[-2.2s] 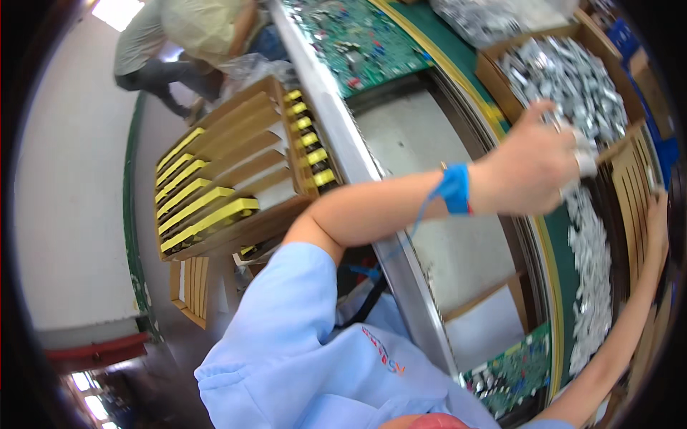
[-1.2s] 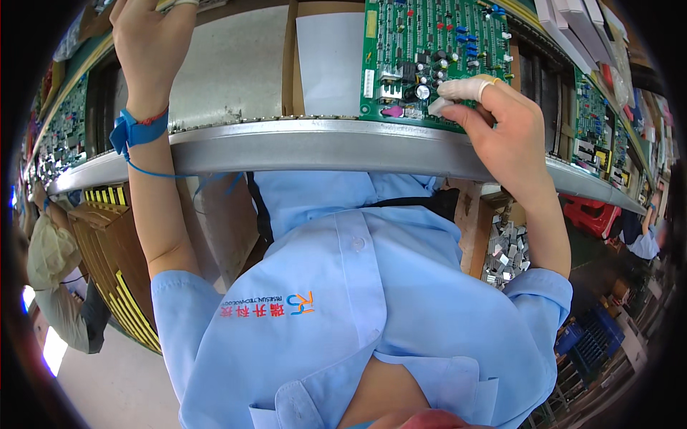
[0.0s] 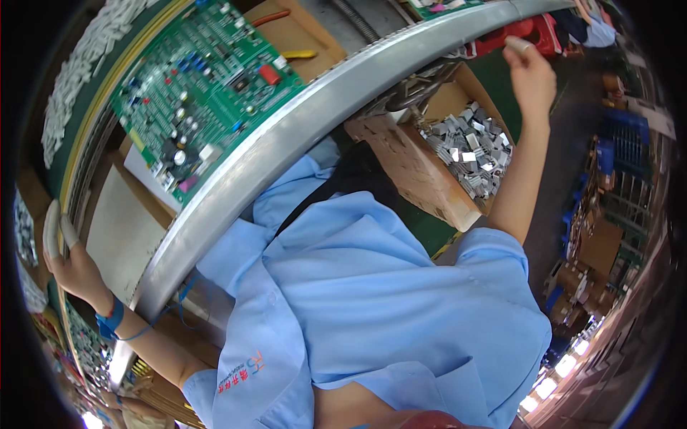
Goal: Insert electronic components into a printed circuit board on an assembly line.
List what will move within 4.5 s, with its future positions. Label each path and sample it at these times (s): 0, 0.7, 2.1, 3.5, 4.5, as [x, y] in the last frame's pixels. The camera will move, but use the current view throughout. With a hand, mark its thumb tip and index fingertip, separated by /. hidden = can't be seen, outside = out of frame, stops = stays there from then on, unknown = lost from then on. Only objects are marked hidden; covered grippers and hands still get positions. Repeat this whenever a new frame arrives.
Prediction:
left hand: [63, 217]/[55, 204] [77, 204]/[68, 192] [75, 219]/[65, 211] [88, 252]/[80, 238] [196, 407]/[196, 412]
right hand: [505, 51]/[509, 42] [431, 112]/[432, 104] [247, 119]/[210, 106] [259, 43]/[205, 42] outside

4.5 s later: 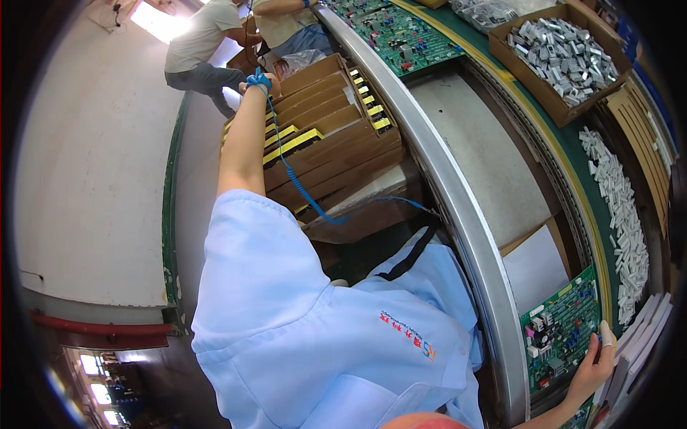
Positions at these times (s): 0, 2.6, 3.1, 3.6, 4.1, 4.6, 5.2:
green circuit board: [561, 335] [561, 335] [561, 335] [561, 335] [561, 335] [559, 342] [561, 384]
green circuit board: [408, 41] [408, 41] [408, 41] [408, 41] [408, 41] [423, 53] [448, 87]
yellow and black transformer: hidden [554, 350] [548, 356] [548, 367] [548, 377] stops
left hand: [272, 98]/[265, 92] [542, 350]/[581, 359] [542, 361]/[563, 360] [552, 349]/[560, 350] [529, 200]/[563, 186] [411, 38]/[417, 33] [443, 63]/[447, 57]

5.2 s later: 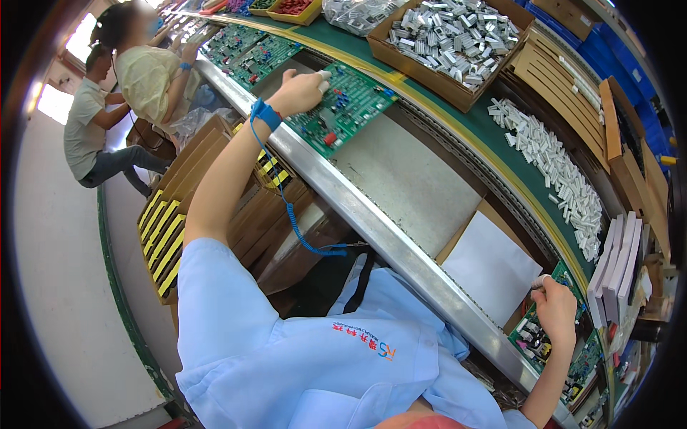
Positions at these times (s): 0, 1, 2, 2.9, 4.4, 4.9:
green circuit board: [553, 335] [582, 357] stops
green circuit board: [338, 107] [481, 236] [514, 267] stops
long white pin connector: hidden hidden hidden hidden [555, 193] [539, 219]
left hand: [326, 84]/[329, 75] [462, 226]/[478, 209] [491, 267]/[514, 257] [497, 261]/[522, 254] [501, 142]/[501, 133] [504, 170]/[505, 162]
right hand: [537, 294]/[539, 290] [554, 321]/[556, 318] [606, 316]/[609, 315] [637, 277]/[643, 266] [552, 203]/[558, 198] [544, 219]/[545, 217]

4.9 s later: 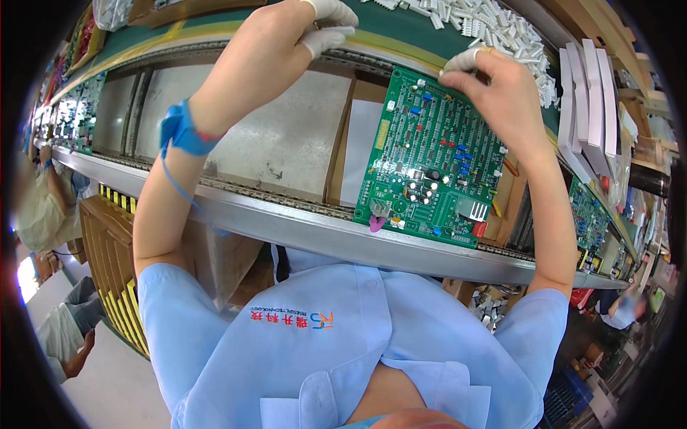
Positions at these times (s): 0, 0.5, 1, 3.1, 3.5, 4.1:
long white pin connector: [444, 74] [435, 88] [452, 93] stops
white pin connector: [343, 30] [336, 99] [365, 182] [386, 193] stops
left hand: [340, 36]/[339, 25] [333, 107]/[346, 88] [357, 189]/[341, 187] [312, 98]/[309, 89] [306, 85]/[307, 71] [322, 72]/[316, 68]
right hand: [454, 72]/[455, 67] [446, 90]/[445, 86] [496, 141]/[494, 121] unknown

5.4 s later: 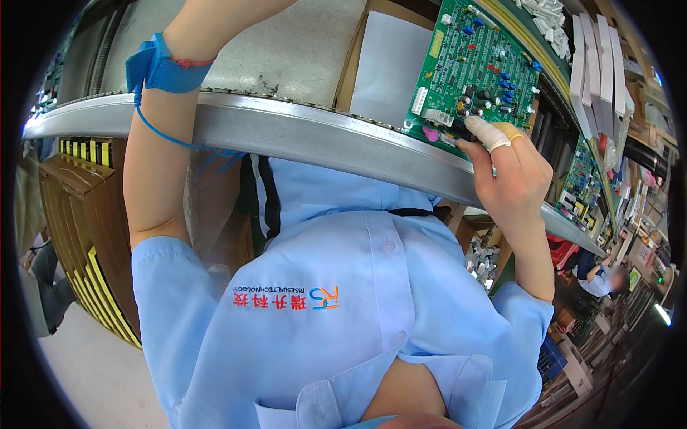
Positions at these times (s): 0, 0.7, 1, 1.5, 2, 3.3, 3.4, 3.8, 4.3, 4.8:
white rectangular block component: hidden hidden hidden hidden hidden hidden hidden hidden [530, 139] [479, 147]
right hand: [466, 144]/[474, 120] [561, 66]/[565, 50] [550, 51]/[553, 45] [459, 143]/[476, 123] [481, 142]/[481, 127] unknown

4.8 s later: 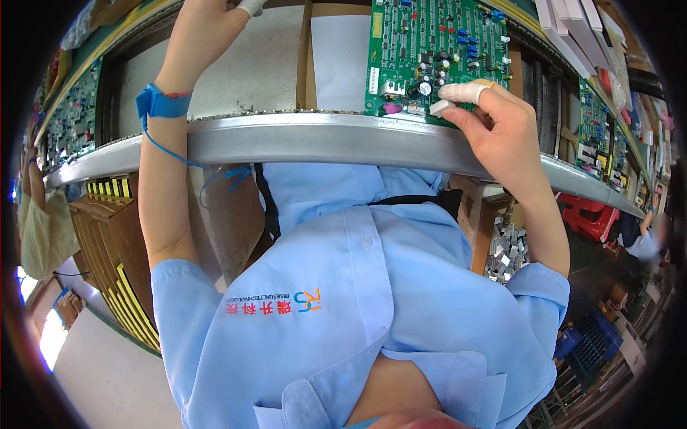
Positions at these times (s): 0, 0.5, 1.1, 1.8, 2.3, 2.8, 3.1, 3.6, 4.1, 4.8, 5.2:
left hand: outside outside [263, 2]/outside outside outside outside unknown
right hand: [446, 110]/[446, 96] [443, 118]/[441, 104] [533, 5]/outside [535, 23]/[533, 12] [537, 12]/[535, 2] [537, 17]/[535, 6] [533, 25]/[532, 14] [542, 16]/[538, 5] unknown

